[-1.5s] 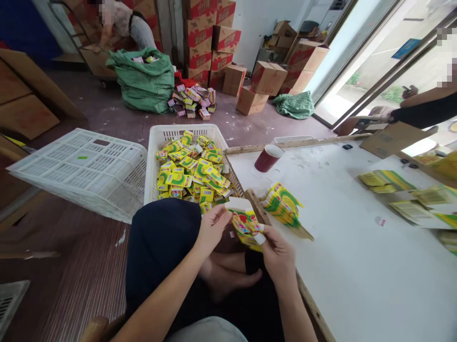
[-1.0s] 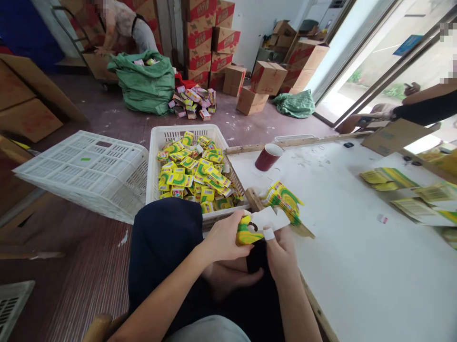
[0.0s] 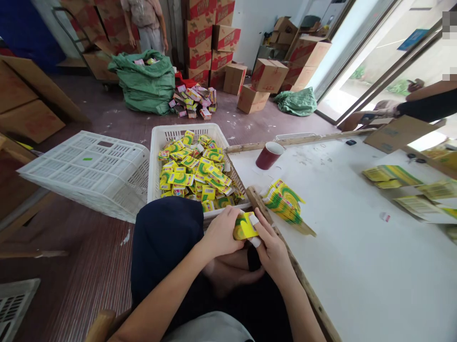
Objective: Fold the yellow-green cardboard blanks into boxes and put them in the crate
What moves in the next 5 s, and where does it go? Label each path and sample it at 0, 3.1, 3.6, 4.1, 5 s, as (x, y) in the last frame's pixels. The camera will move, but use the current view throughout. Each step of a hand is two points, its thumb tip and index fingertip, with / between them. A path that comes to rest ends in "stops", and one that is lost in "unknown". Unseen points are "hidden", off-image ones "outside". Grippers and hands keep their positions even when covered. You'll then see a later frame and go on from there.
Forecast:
yellow-green cardboard box blank: (286, 198) (292, 196) (275, 196) (241, 219) (259, 250)
left hand: (244, 241)/(244, 220) (277, 146)/(265, 136) (239, 211)/(238, 208) (236, 215)/(234, 216) (255, 261)/(257, 237)
right hand: (253, 235)/(246, 218) (304, 213)/(301, 202) (278, 216)/(288, 207) (240, 236)/(241, 232) (255, 234)/(246, 217)

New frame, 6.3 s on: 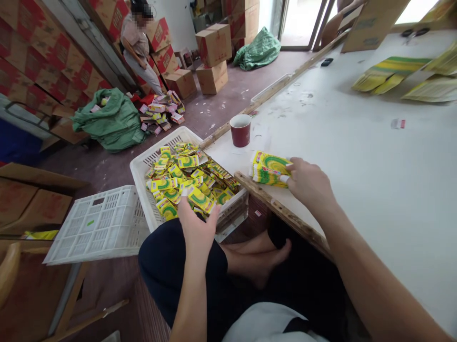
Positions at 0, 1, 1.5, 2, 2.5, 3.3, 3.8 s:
yellow-green cardboard box blank: (273, 163) (219, 230) (220, 223) (225, 218) (231, 223) (252, 235) (249, 227)
left hand: (217, 204)/(189, 190) (202, 221)/(217, 214) (204, 220)/(226, 208) (236, 223)/(231, 213) (222, 217)/(226, 219) (265, 249)/(249, 218) (248, 244)/(238, 215)
right hand: (288, 175)/(284, 163) (234, 241)/(238, 227) (236, 243)/(240, 214) (235, 235)/(242, 218) (244, 228)/(244, 233) (242, 221)/(236, 205) (257, 227)/(241, 214)

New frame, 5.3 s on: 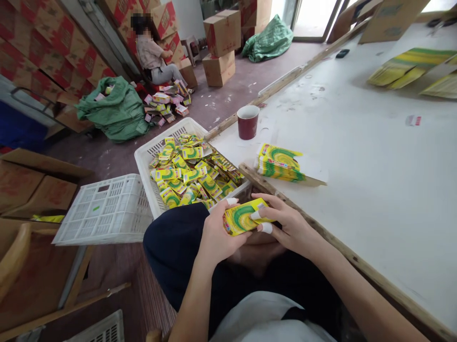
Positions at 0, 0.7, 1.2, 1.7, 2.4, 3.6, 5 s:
yellow-green cardboard box blank: (281, 158) (281, 158) (277, 157) (222, 206) (239, 206) (242, 215) hidden
yellow-green cardboard box blank: hidden hidden hidden (279, 156) (279, 156) (279, 156) (221, 208)
left hand: (250, 231)/(236, 204) (238, 211)/(229, 207) (223, 198)/(210, 191) (213, 198)/(229, 195) (221, 211)/(204, 190) (244, 228)/(237, 208) (218, 200)/(229, 190)
right hand: (256, 223)/(254, 220) (257, 204)/(261, 188) (295, 167)/(293, 157) (240, 223)/(243, 208) (266, 203)/(252, 209) (251, 219)/(237, 209) (244, 228)/(247, 213)

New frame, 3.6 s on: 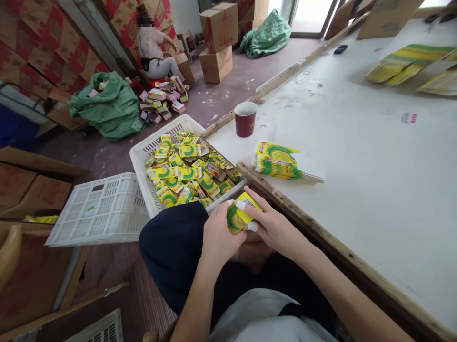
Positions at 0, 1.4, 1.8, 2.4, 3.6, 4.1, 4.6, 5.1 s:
yellow-green cardboard box blank: (278, 155) (220, 207) (224, 208) (240, 214) (242, 213) (240, 215) (241, 204) (236, 213)
left hand: (243, 227)/(236, 207) (217, 199)/(228, 189) (220, 204)/(230, 201) (253, 228)/(240, 205) (244, 227)/(235, 205) (244, 231)/(236, 206) (237, 214)/(214, 199) (230, 208)/(213, 196)
right hand: (251, 218)/(236, 208) (243, 227)/(246, 212) (239, 220)/(241, 215) (251, 212)/(249, 191) (258, 217)/(245, 216) (257, 220)/(249, 219) (254, 212)/(250, 205) (254, 221)/(245, 220)

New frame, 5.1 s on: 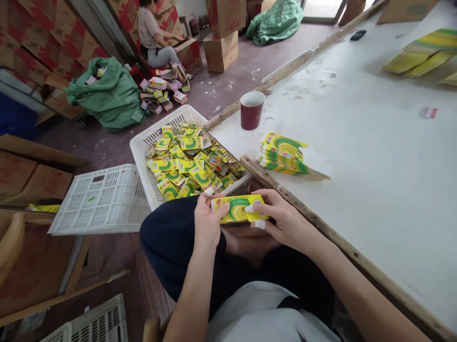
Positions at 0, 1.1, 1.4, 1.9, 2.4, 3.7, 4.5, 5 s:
yellow-green cardboard box blank: (284, 147) (285, 149) (284, 149) (239, 196) (229, 201) (251, 210) (247, 213) (247, 209)
left hand: (232, 203)/(214, 190) (224, 188)/(211, 181) (232, 191)/(225, 186) (250, 200)/(248, 184) (228, 196)/(229, 196) (259, 222)/(246, 198) (253, 227)/(245, 204) (253, 224)/(248, 200)
right hand: (256, 217)/(247, 215) (304, 165)/(295, 162) (306, 167)/(300, 159) (264, 205)/(267, 205) (243, 215)/(246, 204) (255, 203)/(237, 193) (259, 220)/(244, 219) (257, 215)/(246, 211)

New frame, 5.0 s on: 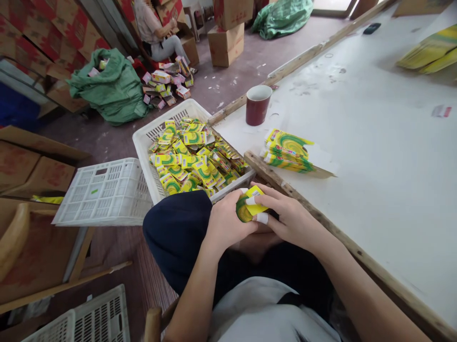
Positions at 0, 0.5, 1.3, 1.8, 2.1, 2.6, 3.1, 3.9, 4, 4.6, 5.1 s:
yellow-green cardboard box blank: (251, 204) (252, 202) (248, 195) (247, 198) (246, 197) (247, 201) (252, 201) (262, 195) (264, 201) hidden hidden
left hand: (255, 219)/(250, 196) (258, 216)/(249, 192) (243, 196)/(226, 192) (243, 196)/(228, 185) (244, 195)/(228, 186) (243, 196)/(226, 190) (247, 197)/(233, 190) (258, 211)/(234, 186) (265, 223)/(252, 190) (230, 184)/(204, 164) (236, 195)/(226, 183)
right hand: (260, 211)/(249, 207) (259, 209)/(253, 205) (261, 203)/(262, 200) (263, 204)/(258, 205) (260, 206)/(258, 199) (263, 208)/(259, 205) (259, 212)/(263, 198) (270, 202)/(267, 181) (268, 204)/(258, 191) (316, 156)/(309, 154) (300, 162)/(289, 157)

